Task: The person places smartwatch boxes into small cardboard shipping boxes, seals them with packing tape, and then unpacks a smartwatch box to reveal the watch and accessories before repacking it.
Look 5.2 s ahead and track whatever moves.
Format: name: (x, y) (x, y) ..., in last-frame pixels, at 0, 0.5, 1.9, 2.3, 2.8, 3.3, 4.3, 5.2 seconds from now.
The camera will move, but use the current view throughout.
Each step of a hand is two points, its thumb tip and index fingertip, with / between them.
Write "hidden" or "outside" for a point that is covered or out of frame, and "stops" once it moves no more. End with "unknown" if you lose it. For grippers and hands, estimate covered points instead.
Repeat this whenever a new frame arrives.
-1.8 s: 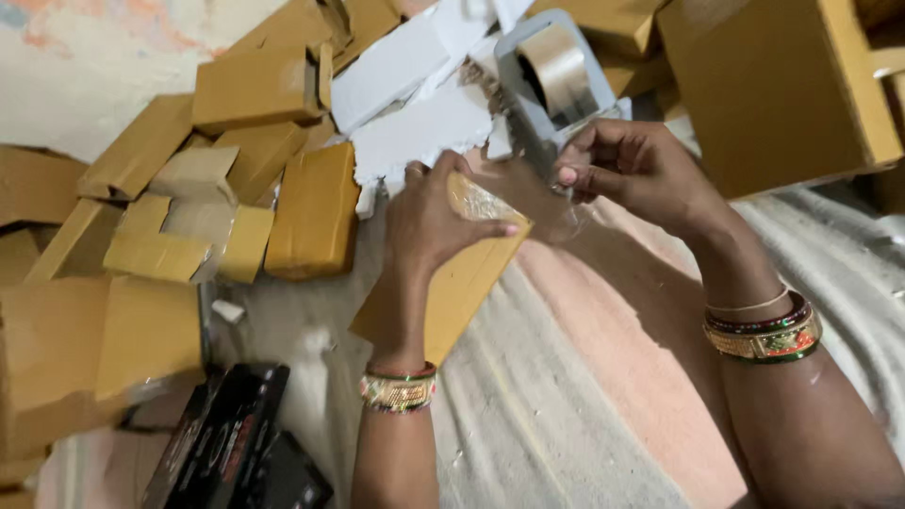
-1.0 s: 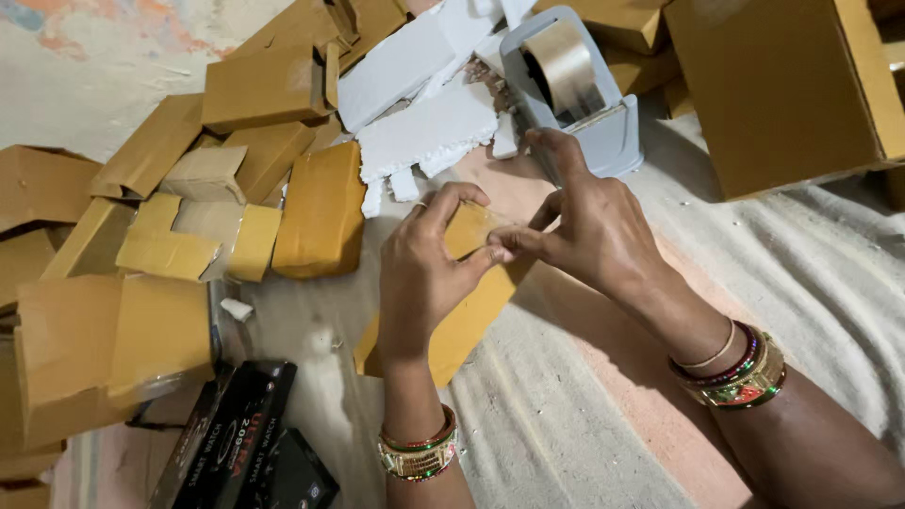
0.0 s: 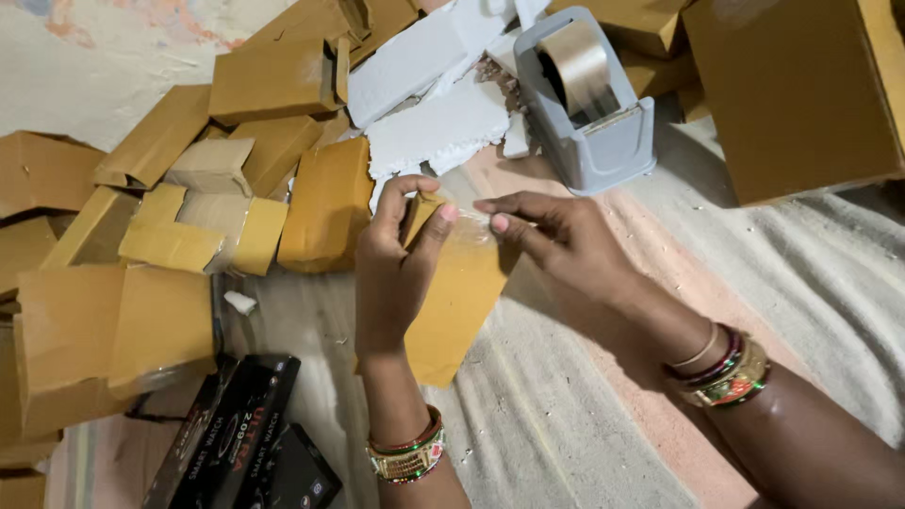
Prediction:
small flat brown cardboard box: (450, 290) (445, 290) (473, 265) (490, 272) (482, 282) (482, 282) (476, 281) (448, 270)
left hand: (451, 207)/(437, 192) (451, 205)/(438, 193) (370, 287)/(360, 265) (311, 308)/(331, 284) (351, 276)/(384, 250) (358, 272)/(391, 246) (419, 274)/(398, 267) (400, 289)/(363, 256)
right hand: (499, 227)/(482, 212) (484, 238)/(468, 181) (522, 218)/(509, 175) (562, 189)/(537, 176) (504, 240)/(524, 188) (497, 263)/(519, 197) (490, 264)/(517, 194) (518, 245)/(518, 192)

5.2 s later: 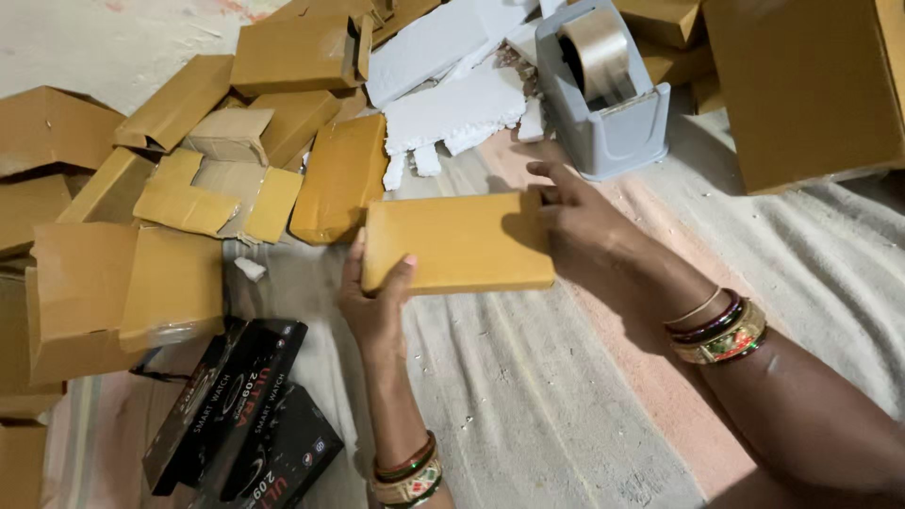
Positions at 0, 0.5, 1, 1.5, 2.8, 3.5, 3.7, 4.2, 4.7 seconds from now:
small flat brown cardboard box: (458, 243) (456, 260) (465, 252) (466, 253) (473, 239) (473, 242) (477, 249) (467, 239) (434, 253)
strip of clear tape: hidden hidden hidden (634, 107) (461, 202) (464, 191) (458, 194) (445, 199) hidden
left hand: (411, 259)/(375, 227) (394, 257)/(367, 235) (404, 250)/(369, 223) (406, 247)/(370, 221) (468, 223)/(446, 183) (464, 211)/(439, 212) (441, 213)/(431, 189) (399, 218)/(409, 197) (346, 230)/(336, 243)
right hand: (528, 221)/(530, 172) (620, 115)/(631, 103) (632, 74)/(638, 76) (673, 79)/(670, 73) (497, 210)/(491, 198) (493, 201)/(535, 110) (483, 227)/(470, 203) (474, 214)/(467, 155) (484, 241)/(472, 211)

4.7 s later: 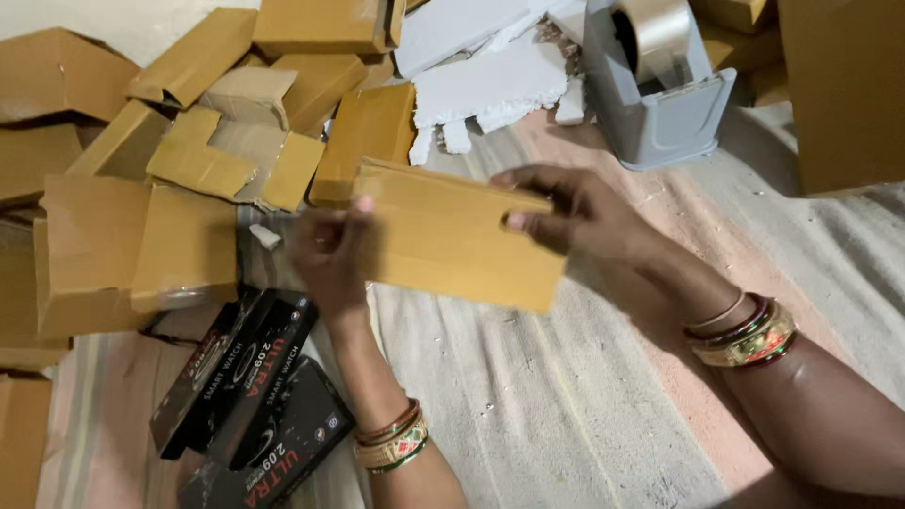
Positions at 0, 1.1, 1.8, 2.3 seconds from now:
small flat brown cardboard box: (460, 236) (523, 248) (507, 226) (517, 202)
left hand: (368, 205)/(356, 218) (450, 247)/(433, 264) (449, 248)/(420, 223) (435, 225)/(420, 208)
right hand: (517, 226)/(503, 193) (558, 216)/(600, 203) (561, 214)/(573, 157) (581, 158)/(587, 114)

